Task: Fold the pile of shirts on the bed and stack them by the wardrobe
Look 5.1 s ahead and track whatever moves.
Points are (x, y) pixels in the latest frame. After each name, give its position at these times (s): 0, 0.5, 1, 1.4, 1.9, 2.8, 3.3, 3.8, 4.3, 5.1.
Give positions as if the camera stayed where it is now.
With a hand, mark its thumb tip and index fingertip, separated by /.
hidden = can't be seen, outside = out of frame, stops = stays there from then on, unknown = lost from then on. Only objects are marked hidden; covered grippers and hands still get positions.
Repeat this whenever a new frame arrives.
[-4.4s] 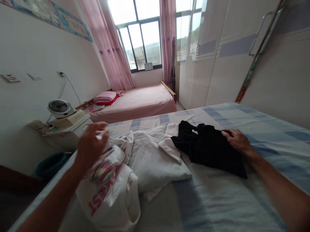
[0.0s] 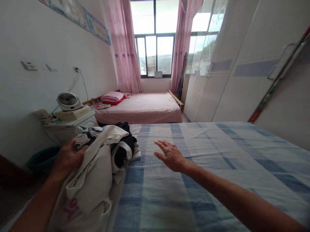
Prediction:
black polo shirt with white collar: (125, 144) (125, 144) (125, 144) (125, 144) (125, 144) (125, 144) (125, 144) (125, 144) (127, 145) (144, 147)
white shirt with navy block letters: (97, 155) (93, 155) (94, 145) stops
right hand: (155, 153)/(155, 143) (194, 134)/(194, 130) (232, 146)/(232, 141) (281, 171)/(279, 163) (281, 183)/(278, 173) (280, 182)/(278, 173) (280, 183)/(277, 172) (281, 184)/(278, 173) stops

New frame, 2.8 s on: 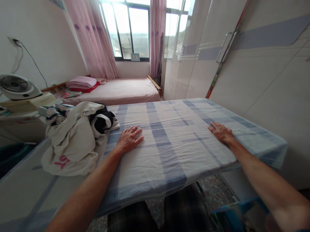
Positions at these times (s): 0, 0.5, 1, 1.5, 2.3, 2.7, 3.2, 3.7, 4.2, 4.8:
black polo shirt with white collar: (103, 121) (103, 121) (103, 121) (105, 120) (120, 117) (136, 131) (133, 127) (155, 127) (154, 114) (157, 127)
right hand: (209, 127)/(211, 123) (210, 127)/(211, 123) (210, 128)/(210, 124) (210, 129)/(211, 125) (210, 128)/(210, 125) (205, 123)/(204, 121) (160, 109)/(159, 109) (189, 105)/(189, 104) (193, 95)/(193, 95) (189, 77)/(190, 73)

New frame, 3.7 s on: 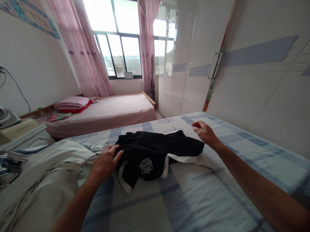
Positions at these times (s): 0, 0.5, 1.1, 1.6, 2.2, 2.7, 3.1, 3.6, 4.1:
black polo shirt with white collar: (155, 153) (152, 140) (158, 158) (157, 167) (183, 155) (157, 107) (162, 172) (159, 172) (158, 170)
left hand: (123, 150)/(121, 146) (108, 138)/(109, 136) (118, 143)/(117, 136) (138, 180)/(140, 178) (141, 167)/(140, 155) (110, 97)/(110, 87) unknown
right hand: (193, 128)/(192, 126) (196, 118)/(195, 117) (189, 99)/(189, 94) (195, 165)/(193, 165) (232, 113)/(231, 115) (222, 81)/(224, 79) (231, 145)/(229, 143) (177, 123)/(177, 124) (182, 123)/(179, 121)

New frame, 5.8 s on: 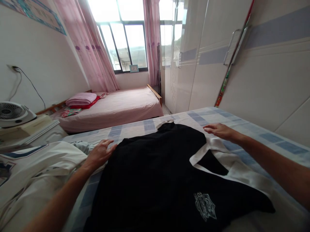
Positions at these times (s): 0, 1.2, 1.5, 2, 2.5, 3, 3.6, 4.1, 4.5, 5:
black polo shirt with white collar: (162, 177) (157, 178) (161, 180) (162, 171) (151, 102) (159, 156) (162, 170) (163, 169) (158, 148) (157, 145)
left hand: (118, 145)/(116, 142) (119, 151)/(120, 158) (132, 156)/(133, 154) unknown
right hand: (203, 129)/(204, 132) (199, 129)/(196, 130) (199, 132)/(195, 131) (203, 115)/(202, 115) (227, 74)/(225, 72) (225, 144)/(222, 146) (233, 140)/(231, 142) (187, 132)/(182, 126) (194, 108)/(192, 101) (210, 138)/(209, 141)

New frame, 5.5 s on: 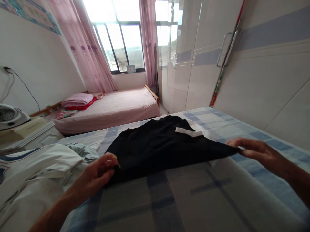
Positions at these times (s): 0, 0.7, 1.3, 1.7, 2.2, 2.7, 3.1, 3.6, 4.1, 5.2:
black polo shirt with white collar: (157, 148) (155, 160) (149, 161) (154, 169) (160, 170) (166, 175) (165, 162) (160, 158) (159, 156) (165, 169)
left hand: (116, 170)/(118, 163) (118, 206)/(131, 201) (123, 208)/(133, 197) (113, 221)/(128, 219) (116, 214)/(130, 210) (124, 195)/(131, 189) (129, 134)/(130, 132) (123, 130)/(123, 132) (125, 129)/(124, 132) (132, 228)/(139, 204)
right hand: (234, 146)/(230, 150) (224, 148)/(226, 153) (194, 153)/(192, 151) (257, 188)/(249, 191) (215, 147)/(210, 140) (231, 145)/(226, 142) (187, 116)/(186, 122) (188, 114)/(188, 114) (184, 113)/(182, 111) (218, 139)/(216, 134)

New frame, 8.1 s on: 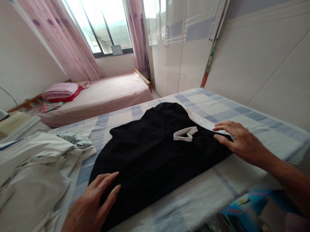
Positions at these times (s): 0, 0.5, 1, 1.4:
black polo shirt with white collar: (150, 158) (152, 154) (149, 152) (152, 153)
left hand: (120, 190)/(119, 174) (113, 183)/(112, 180) (175, 183)/(180, 160) (178, 147)/(180, 139)
right hand: (215, 136)/(213, 131) (194, 124)/(193, 127) (212, 137)/(213, 141) (210, 142)/(210, 141)

